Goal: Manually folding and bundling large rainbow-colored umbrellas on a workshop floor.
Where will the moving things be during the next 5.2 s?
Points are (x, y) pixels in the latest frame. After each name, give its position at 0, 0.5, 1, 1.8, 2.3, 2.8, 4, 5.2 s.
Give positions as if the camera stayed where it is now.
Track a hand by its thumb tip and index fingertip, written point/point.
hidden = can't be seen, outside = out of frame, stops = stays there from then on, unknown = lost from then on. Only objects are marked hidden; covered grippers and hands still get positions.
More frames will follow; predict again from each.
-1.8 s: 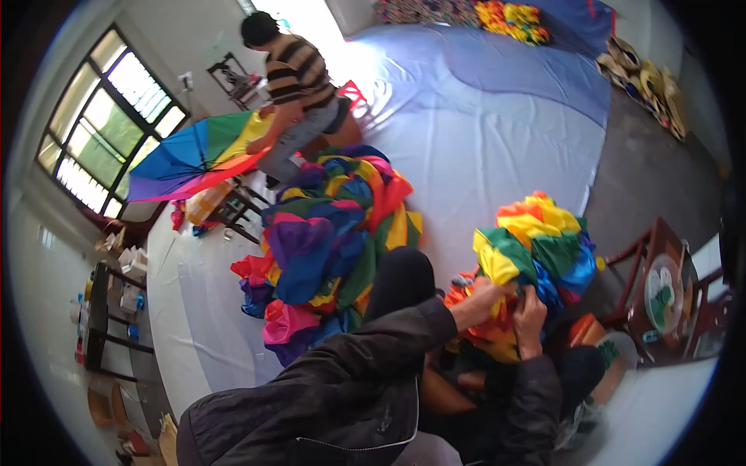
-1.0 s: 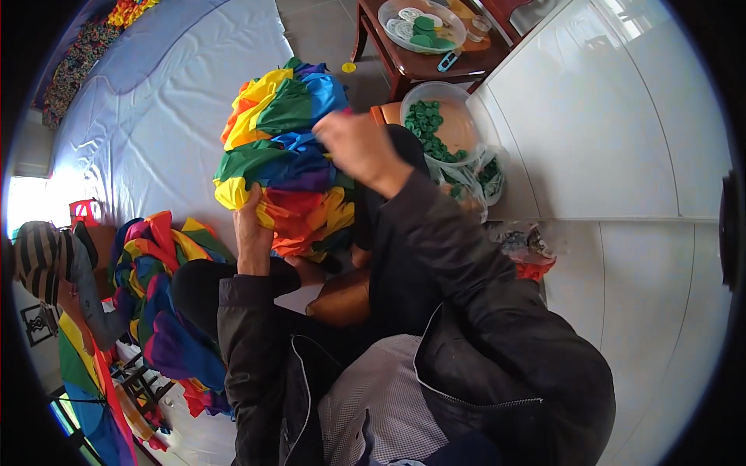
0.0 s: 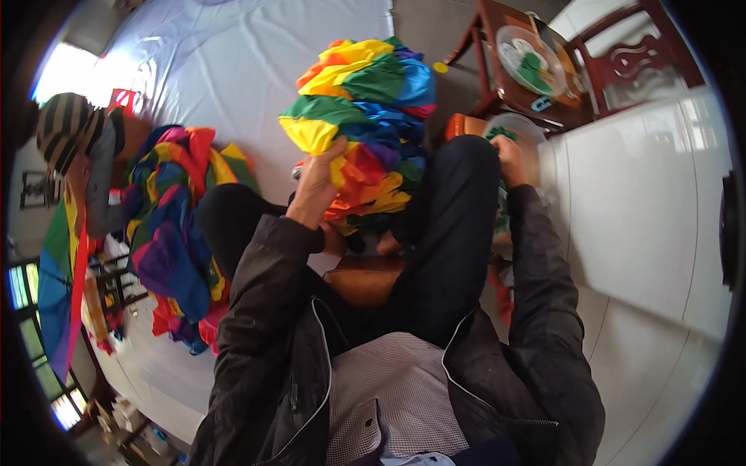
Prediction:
rainbow folding umbrella: (347, 157) (334, 157) (325, 156) (324, 156) (325, 154) (328, 154) (336, 161) (340, 157)
small green plastic cap: hidden (443, 103) (357, 143) (356, 149) (356, 149) (355, 151) hidden hidden
left hand: (343, 139)/(335, 126) (336, 136)/(333, 126) (326, 136)/(326, 128) (331, 141)/(328, 131) (335, 145)/(331, 134) (345, 153)/(340, 142) (350, 169)/(344, 162) (349, 167)/(346, 159)
right hand: (490, 147)/(494, 144) (443, 103)/(438, 93) (355, 148)/(356, 138) (357, 153)/(365, 143) (361, 152)/(366, 145) (360, 153)/(365, 148) (356, 176)/(366, 177) (355, 170)/(357, 173)

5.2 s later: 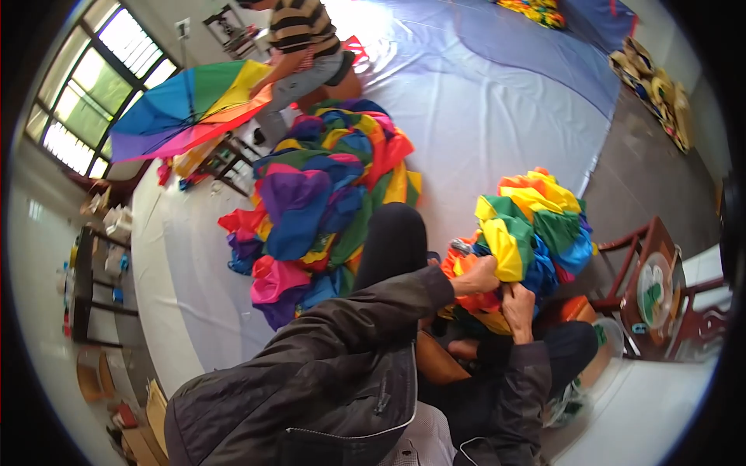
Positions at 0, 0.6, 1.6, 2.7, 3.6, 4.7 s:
left hand: (499, 277)/(501, 270) (499, 282)/(498, 280) (508, 283)/(503, 277) (509, 282)/(504, 277) (509, 286)/(504, 280) (515, 274)/(508, 269)
right hand: (505, 284)/(503, 287) (515, 283)/(517, 287) (520, 286)/(523, 285) (527, 284)/(528, 286) (533, 289)/(533, 285) (530, 279)/(531, 279)

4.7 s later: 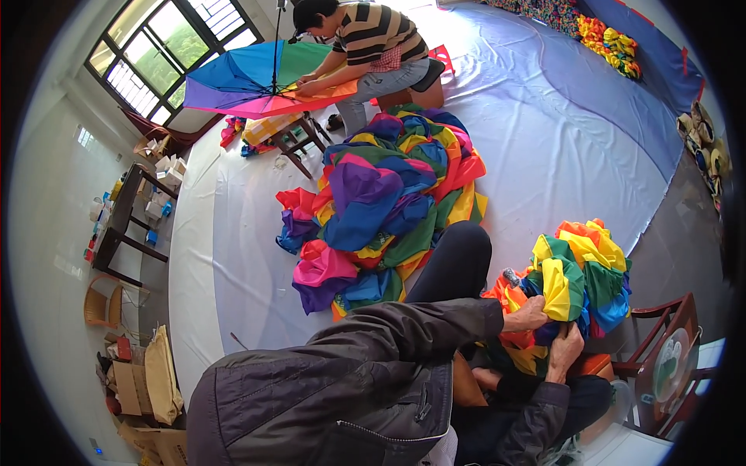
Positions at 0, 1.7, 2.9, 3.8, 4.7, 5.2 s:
rainbow folding umbrella: (545, 301) (546, 323) (553, 331) stops
left hand: (554, 314)/(549, 308) (532, 336)/(546, 329) (534, 337)/(549, 324) stops
right hand: (566, 322)/(566, 323) (548, 342)/(556, 333) (668, 384)/(670, 381) (660, 371)/(663, 372) (671, 403)/(675, 399) (673, 407)/(675, 404)

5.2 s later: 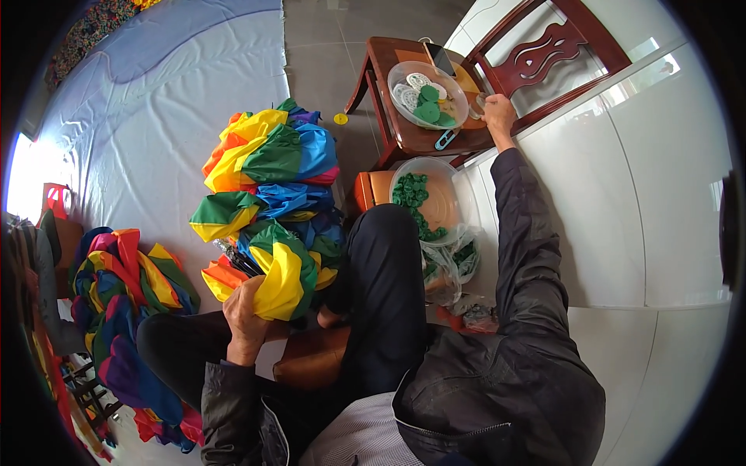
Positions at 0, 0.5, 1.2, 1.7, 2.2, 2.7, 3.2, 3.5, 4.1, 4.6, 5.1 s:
rainbow folding umbrella: (274, 268) (272, 268) (270, 267) (269, 270) (255, 288) (238, 317) (242, 311) stops
round green fabric patch: hidden hidden (438, 110) (439, 106) (250, 255) (253, 282) (257, 287) (262, 294) (263, 300) (267, 309) (268, 309)
right hand: (488, 101)/(485, 97) (429, 103)/(437, 100) (434, 101)/(437, 101) (443, 91)/(442, 92) (258, 245)/(259, 246) (260, 283)/(259, 278) (265, 285)/(262, 276) (269, 292)/(264, 286) (272, 300)/(264, 293) (275, 310)/(270, 304) (277, 310)/(273, 305)

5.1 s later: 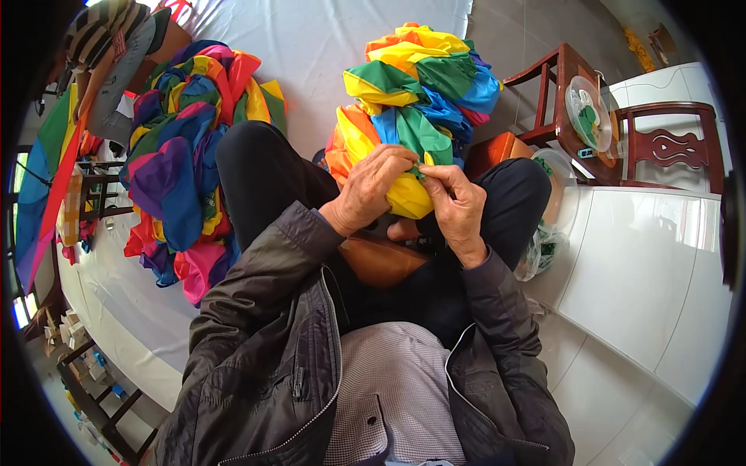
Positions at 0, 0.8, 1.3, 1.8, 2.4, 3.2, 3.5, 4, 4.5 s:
rainbow folding umbrella: (394, 157) (381, 175) (381, 184) (360, 178) (402, 179) (389, 215) (384, 221) (376, 224) (373, 220)
left hand: (409, 182)/(413, 162) (396, 217)/(412, 196) (413, 239)/(421, 236) (384, 233)/(389, 225) (399, 240)/(408, 232) (370, 279)/(379, 268) (365, 279)/(383, 267) (361, 279)/(377, 268) (362, 275)/(373, 268)
right hand: (425, 177)/(426, 169) (423, 166)/(417, 160) (371, 133)/(377, 128) (394, 164)/(398, 159) (417, 131)/(419, 119) (424, 142)/(415, 156) (412, 152)/(415, 168) (420, 150)/(413, 167) (422, 147)/(416, 155)

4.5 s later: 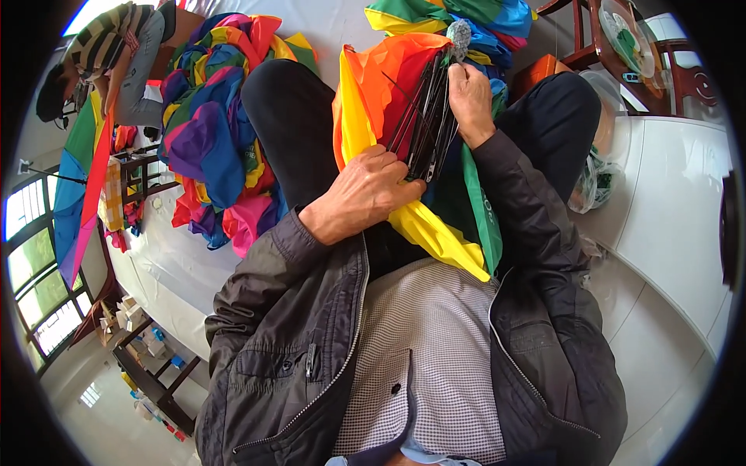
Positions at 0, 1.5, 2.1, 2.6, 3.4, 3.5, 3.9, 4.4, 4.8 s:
rainbow folding umbrella: (414, 140) (451, 129) (440, 105) (412, 91) (429, 134) (427, 126) (414, 116) stops
left hand: (405, 197)/(416, 188) (448, 203)/(462, 162) (473, 126)/(467, 91) (410, 72)/(429, 58) (433, 124)/(442, 118) (421, 118)/(432, 113) (438, 114)/(443, 100) (457, 131)/(455, 120) (460, 139)/(447, 128)
right hand: (457, 64)/(453, 76) (442, 91)/(442, 101) (466, 53)/(449, 62) (478, 66)/(477, 60) (452, 87)/(453, 86) (468, 66)/(468, 61) (450, 124)/(439, 100) (480, 130)/(465, 109) (479, 147)/(465, 120)

